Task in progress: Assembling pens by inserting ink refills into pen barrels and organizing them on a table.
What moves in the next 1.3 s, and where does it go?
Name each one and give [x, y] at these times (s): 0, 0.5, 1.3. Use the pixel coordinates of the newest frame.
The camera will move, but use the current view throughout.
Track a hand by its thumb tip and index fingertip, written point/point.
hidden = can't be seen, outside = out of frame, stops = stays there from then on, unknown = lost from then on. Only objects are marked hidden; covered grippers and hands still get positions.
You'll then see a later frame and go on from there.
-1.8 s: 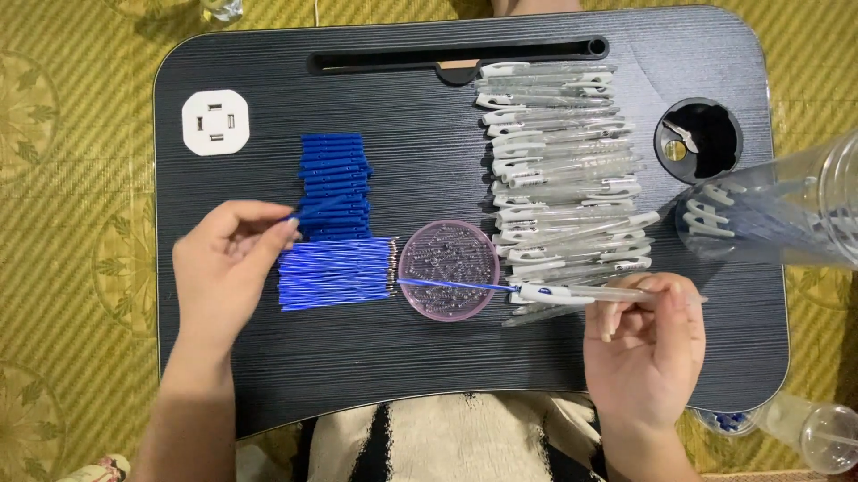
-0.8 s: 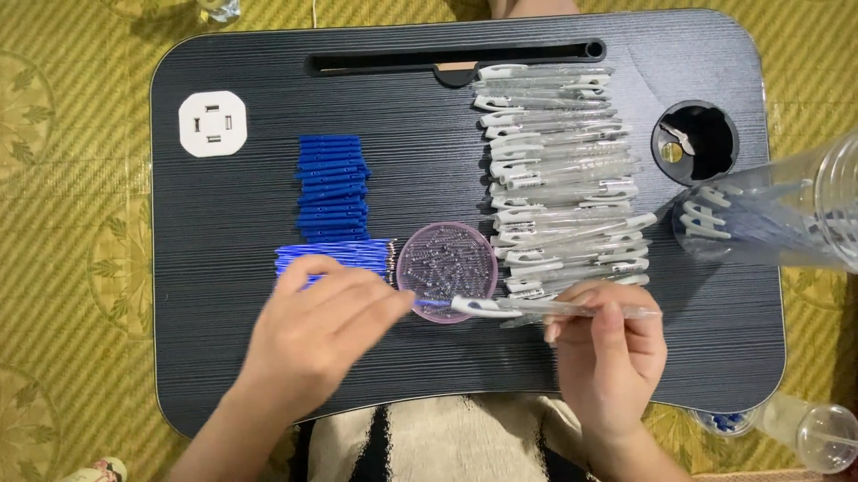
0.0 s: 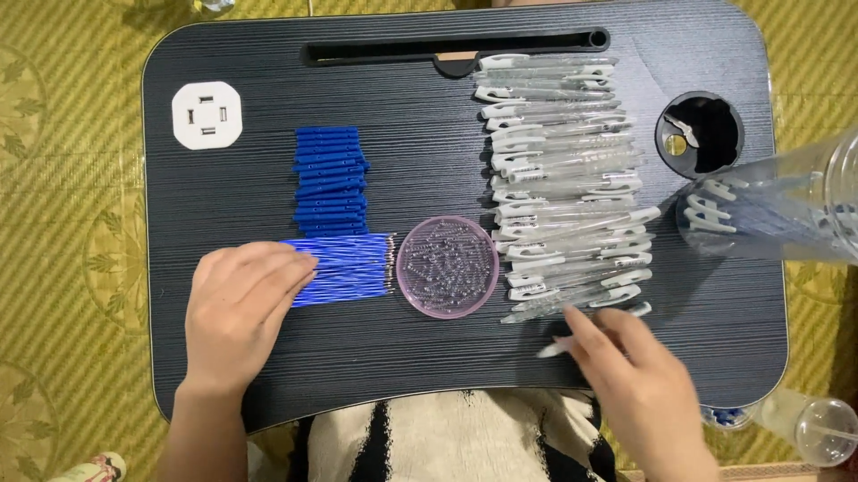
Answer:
clear pen barrel with white clip: [594, 331] [580, 315] [573, 316]
left hand: [309, 276]/[312, 262] [316, 281]/[309, 268] [521, 475]/outside
right hand: [576, 346]/[572, 310] [552, 332]/[555, 309] [550, 336]/[564, 308]

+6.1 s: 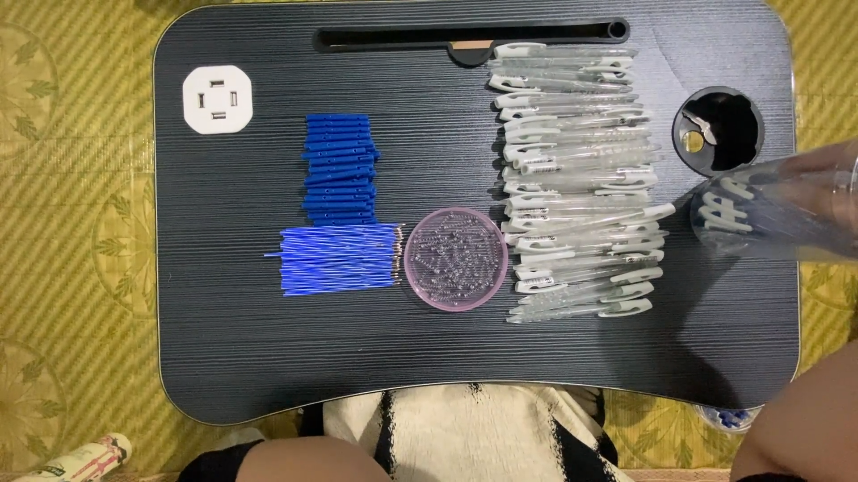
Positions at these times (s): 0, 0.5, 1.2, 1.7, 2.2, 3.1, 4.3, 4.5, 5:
clear pen barrel with white clip: hidden hidden [623, 344] [538, 353] [617, 293] [500, 355] [589, 264] stops
blue pen plunger: hidden hidden [524, 343] [454, 315] [362, 275] [323, 301] [311, 293] [310, 286] [267, 260]
blue ink refill: hidden hidden [644, 345] [555, 361] [462, 281] [404, 282] [394, 280] [392, 278] [342, 256]

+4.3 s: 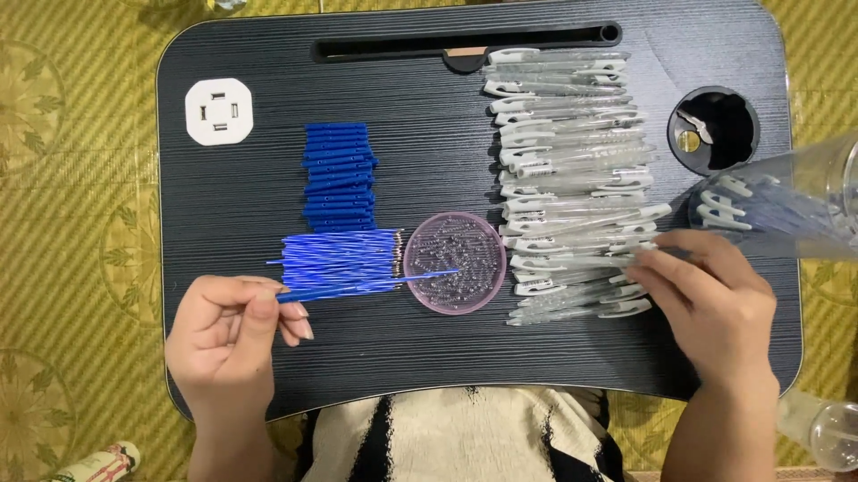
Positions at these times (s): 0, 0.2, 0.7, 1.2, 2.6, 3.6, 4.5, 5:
blue pen plunger: [314, 293] [313, 287] [271, 263] [216, 262] [250, 261] [336, 192] [342, 193] hidden
blue ink refill: [395, 280] [393, 277] [345, 258] [301, 238] [334, 255] hidden hidden hidden
left hand: [269, 299]/[257, 297] [268, 291]/[264, 288] [227, 261]/[227, 261] [170, 274]/[163, 268] [209, 267]/[197, 255] [304, 205]/[297, 187] [256, 203]/[244, 173] [436, 332]/[442, 320]

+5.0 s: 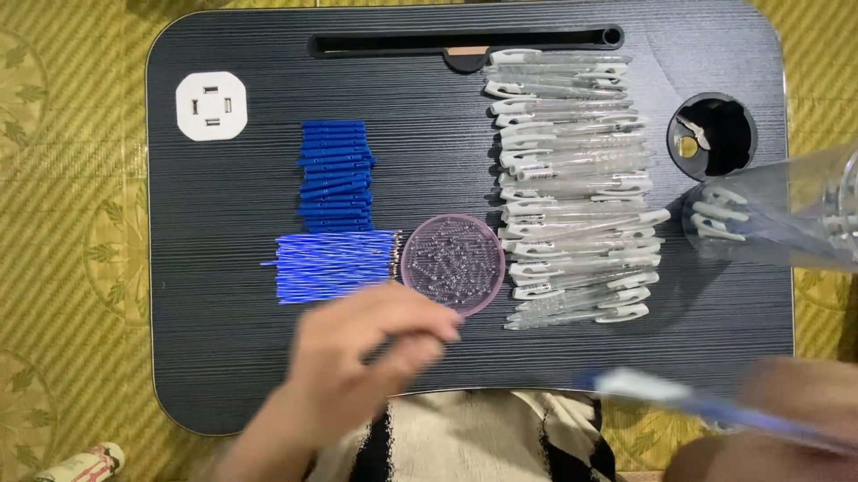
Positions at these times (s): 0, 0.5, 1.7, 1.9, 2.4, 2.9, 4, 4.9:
clear pen barrel with white clip: [731, 412] [569, 329] [631, 228] [607, 207] [583, 207] stops
blue pen plunger: [617, 384] [501, 337] [286, 271] [286, 272] [231, 266] [264, 259] [239, 272] [337, 200]
blue ink refill: [751, 419] [579, 328] [399, 263] [398, 263] [336, 252] [341, 255] [328, 263] hidden
left hand: [437, 335]/[443, 324] [485, 343]/[485, 331] [236, 273]/[243, 268] [235, 273]/[242, 269] [178, 271]/[186, 267] [221, 256]/[226, 257] [196, 278]/[191, 271] [308, 217]/[311, 203]
right hand: [696, 399]/[719, 389] [615, 319]/[589, 323] [697, 243]/[674, 232] [720, 212]/[649, 202] [695, 225]/[683, 182] [692, 232]/[675, 215] [680, 237]/[661, 223] [683, 241]/[662, 226]

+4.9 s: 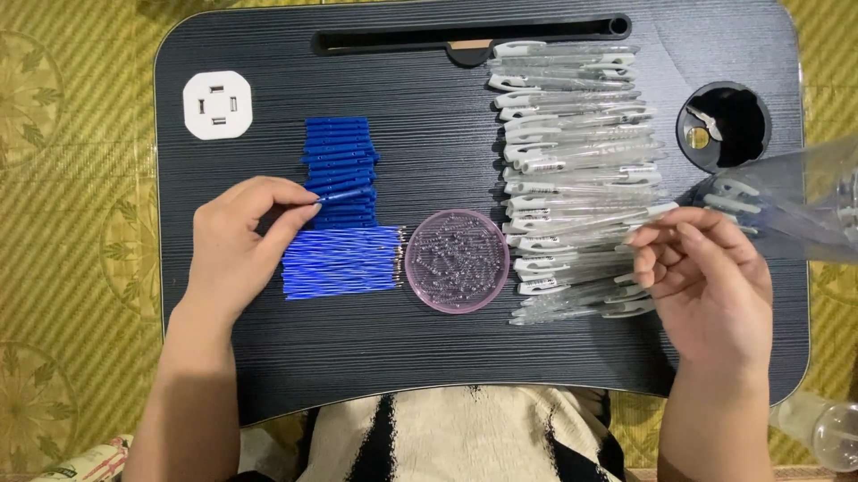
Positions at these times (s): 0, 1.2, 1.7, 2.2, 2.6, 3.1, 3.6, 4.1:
clear pen barrel with white clip: hidden hidden hidden hidden [533, 400] [529, 352] [516, 353] [629, 282]
blue pen plunger: hidden hidden hidden hidden [485, 366] [438, 346] [433, 312] [325, 276]
blue ink refill: hidden hidden hidden hidden hidden [547, 355] [534, 361] [434, 279]
left hand: [309, 214]/[312, 200] [230, 185]/[245, 158] [204, 183]/[235, 156] [205, 225]/[183, 193] [488, 409]/[492, 393] [419, 350]/[408, 339] [401, 283]/[414, 298] [273, 268]/[280, 270]
right hand: [689, 234]/[667, 219] [779, 256]/[760, 235] unknown

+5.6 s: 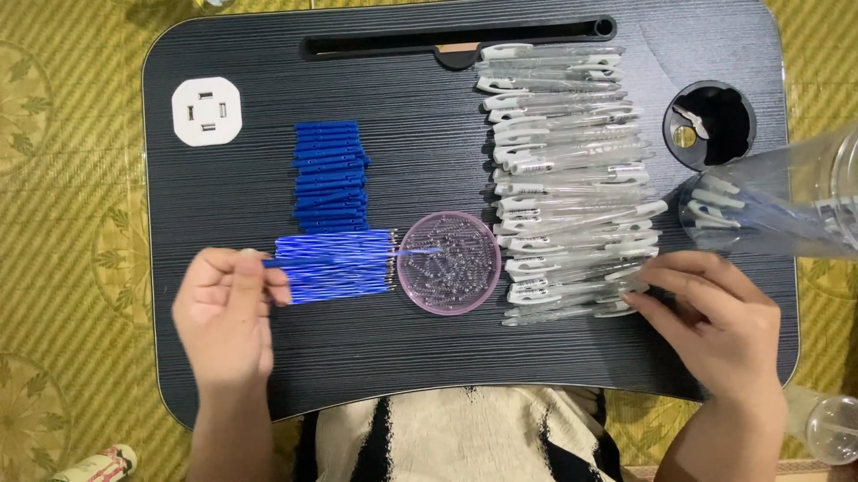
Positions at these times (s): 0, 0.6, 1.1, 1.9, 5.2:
blue pen plunger: [298, 261] [261, 256] [215, 259] [241, 265] hidden
blue ink refill: [381, 254] [335, 250] [309, 247] [331, 259] hidden
left hand: [250, 259]/[251, 261] [215, 257]/[213, 258] [167, 267]/[173, 261] [198, 268]/[192, 259] [149, 234]/[177, 201]

